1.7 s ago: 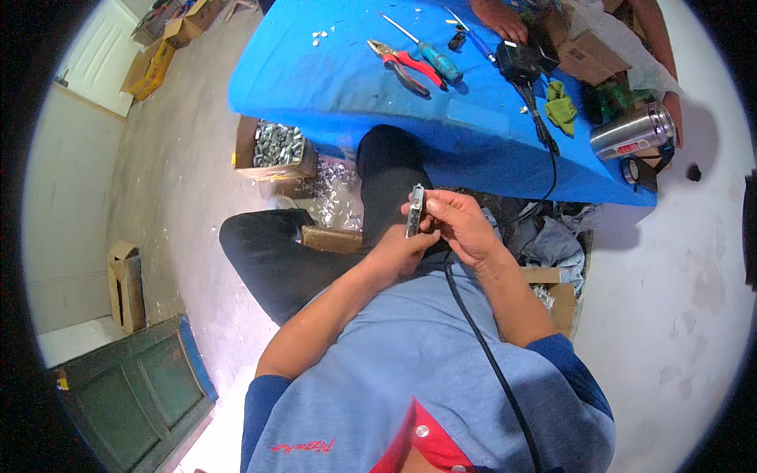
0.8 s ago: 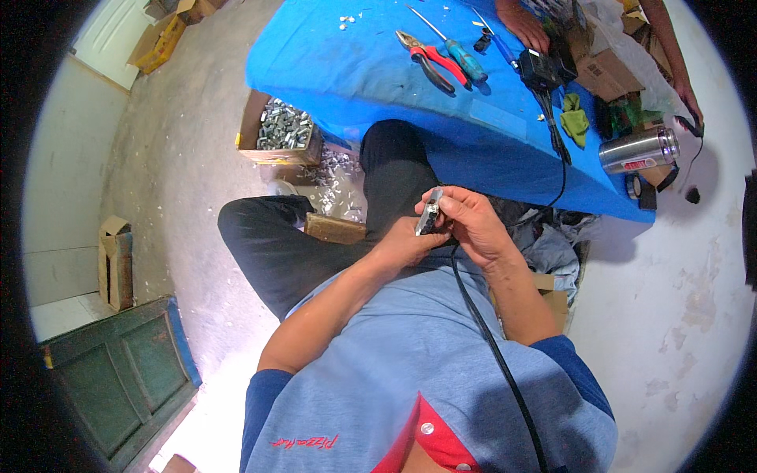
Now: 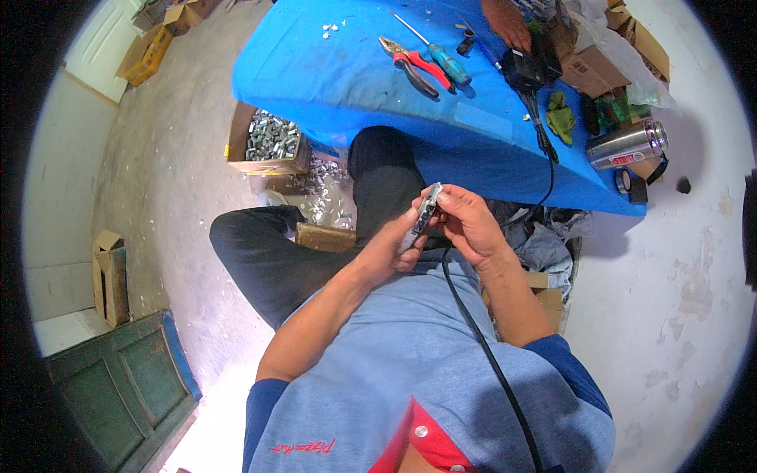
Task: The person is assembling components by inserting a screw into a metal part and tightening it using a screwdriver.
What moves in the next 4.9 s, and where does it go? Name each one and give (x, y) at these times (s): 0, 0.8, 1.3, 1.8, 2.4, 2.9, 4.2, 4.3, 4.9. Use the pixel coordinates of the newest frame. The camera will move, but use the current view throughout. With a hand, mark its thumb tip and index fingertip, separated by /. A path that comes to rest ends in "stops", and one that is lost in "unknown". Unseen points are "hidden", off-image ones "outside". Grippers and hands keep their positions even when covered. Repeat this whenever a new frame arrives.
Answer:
left hand: (412, 211)/(424, 237) (412, 208)/(412, 233) (419, 211)/(409, 233) (423, 211)/(413, 232) (422, 211)/(415, 233) (424, 216)/(412, 237) stops
right hand: (442, 193)/(426, 192) (445, 203)/(442, 192) (445, 208)/(443, 201) (441, 207)/(440, 205) (443, 209)/(440, 200) (451, 212)/(447, 205) (445, 212)/(445, 206) stops

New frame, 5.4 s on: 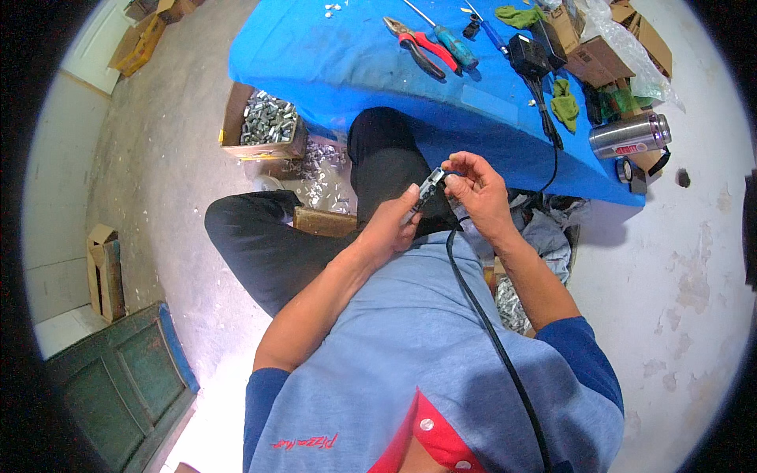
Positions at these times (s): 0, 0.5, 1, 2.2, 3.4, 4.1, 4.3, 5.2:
silver metal hinge part: (426, 192) (416, 198) (413, 195) (387, 96) (379, 80) (377, 80) (373, 78) (375, 73)
teal-handled screwdriver: (440, 32) (440, 32) (440, 32) (443, 26) (462, 111) (460, 106) (459, 102) (463, 96)
left hand: (413, 186)/(416, 221) (399, 182)/(415, 219) (390, 182)/(409, 219) (367, 98)/(378, 129) (361, 89)/(372, 107) (361, 82)/(373, 114) (360, 80)/(375, 113) (361, 75)/(381, 113)
right hand: (452, 176)/(449, 164) (437, 165)/(435, 164) (439, 161)/(435, 159) (453, 47)/(463, 37) (501, 146)/(495, 125) (504, 141)/(496, 119) (502, 139)/(492, 118) (506, 127)/(497, 108)

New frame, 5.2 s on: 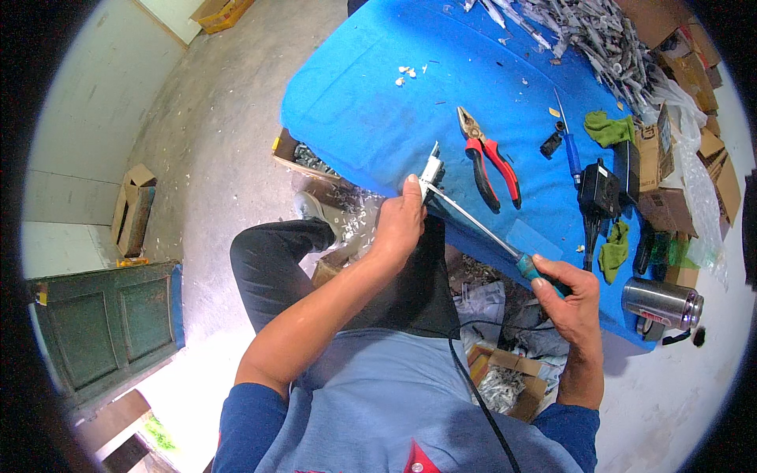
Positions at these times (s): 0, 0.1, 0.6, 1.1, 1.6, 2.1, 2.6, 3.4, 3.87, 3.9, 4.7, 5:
teal-handled screwdriver: (505, 246) (505, 246) (505, 241) (508, 250) (512, 251) (504, 252) (507, 249) (505, 251) (503, 254) (503, 254) (493, 253) (491, 255)
right hand: (535, 286)/(536, 262) (535, 285)/(536, 262) (537, 279)/(537, 256) (544, 285)/(544, 263) (545, 288)/(546, 266) (536, 291)/(537, 268) (538, 289)/(539, 267) (537, 290)/(538, 268) (535, 291)/(536, 270) (534, 291)/(536, 270) (521, 297)/(524, 275) (517, 299)/(519, 277)

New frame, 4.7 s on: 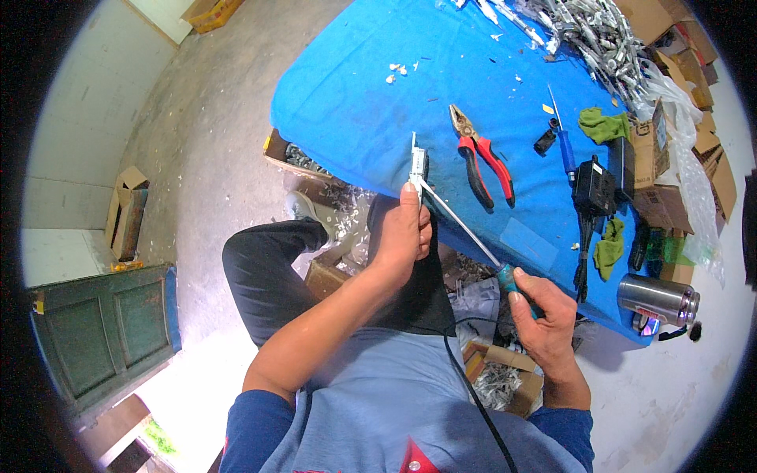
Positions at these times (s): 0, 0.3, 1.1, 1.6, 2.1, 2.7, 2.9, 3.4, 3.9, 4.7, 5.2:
silver metal hinge part: (418, 169) (416, 168) (413, 165) (412, 164) (418, 163) (414, 160) (416, 160) (409, 159) stops
teal-handled screwdriver: (486, 252) (484, 254) (477, 255) (481, 256) (487, 254) (481, 250) (494, 233) (482, 234) (464, 244) (453, 245) (451, 245)
left hand: (406, 182)/(416, 226) (408, 183)/(415, 225) (407, 179)/(416, 224) (408, 176)/(419, 222) (415, 178)/(430, 219) (414, 174)/(427, 218) (415, 174)/(426, 218) (409, 173)/(414, 218) (398, 176)/(392, 218) (393, 171)/(387, 207) (392, 168)/(391, 205)
right hand: (516, 297)/(518, 274) (512, 298)/(514, 276) (502, 301)/(505, 278) (504, 297)/(509, 274) (514, 297)/(517, 271) (502, 291)/(508, 265) (520, 268)/(523, 245) (501, 272)/(505, 249) (483, 283)/(481, 256) (470, 284)/(468, 256) (469, 283)/(466, 257)

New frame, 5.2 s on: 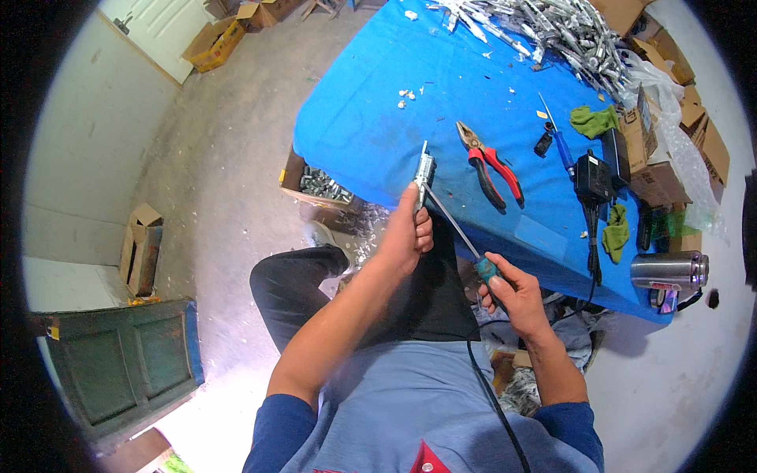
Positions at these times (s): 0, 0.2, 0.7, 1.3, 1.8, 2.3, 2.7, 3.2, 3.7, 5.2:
teal-handled screwdriver: (472, 248) (470, 248) (468, 241) (475, 241) (478, 238) (478, 233) (485, 230) (481, 229) (475, 234) (492, 206)
left hand: (412, 184)/(414, 217) (411, 183)/(415, 216) (412, 179)/(411, 218) (413, 181)/(414, 218) (414, 182)/(416, 218) (411, 178)/(413, 217) (413, 182)/(410, 218) (412, 178)/(413, 219) (410, 176)/(409, 214) (434, 190)/(426, 224)
right hand: (493, 280)/(487, 257) (489, 281)/(485, 258) (483, 281)/(486, 253) (497, 269)/(492, 249) (498, 267)/(494, 243) (496, 264)/(496, 236) (510, 252)/(498, 236) (501, 256)/(498, 229) (492, 263)/(490, 233) (492, 244)/(489, 234)

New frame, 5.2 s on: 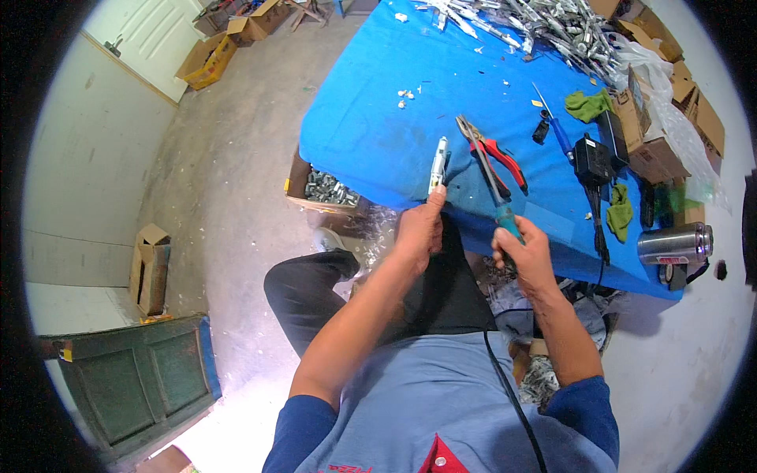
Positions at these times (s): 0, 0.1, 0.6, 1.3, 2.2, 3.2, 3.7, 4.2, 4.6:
silver metal hinge part: (438, 169) (442, 176) (434, 171) (423, 175) (429, 176) (439, 163) stops
teal-handled screwdriver: (496, 195) (485, 184) (468, 178) (434, 163) (444, 142) (453, 122) (506, 188) (488, 234) (488, 232)
left hand: (439, 184)/(433, 219) (446, 193)/(441, 225) (430, 191)/(435, 226) (418, 197)/(442, 202) (387, 154)/(388, 177) (407, 140)/(393, 155) (416, 149)/(402, 167) stops
right hand: (499, 231)/(496, 223) (486, 217)/(483, 216) (469, 210)/(465, 209) (431, 205)/(448, 193) (464, 182)/(466, 160) (468, 160)/(473, 143) (522, 221)/(521, 196) (510, 271)/(507, 245) (508, 270)/(506, 243)

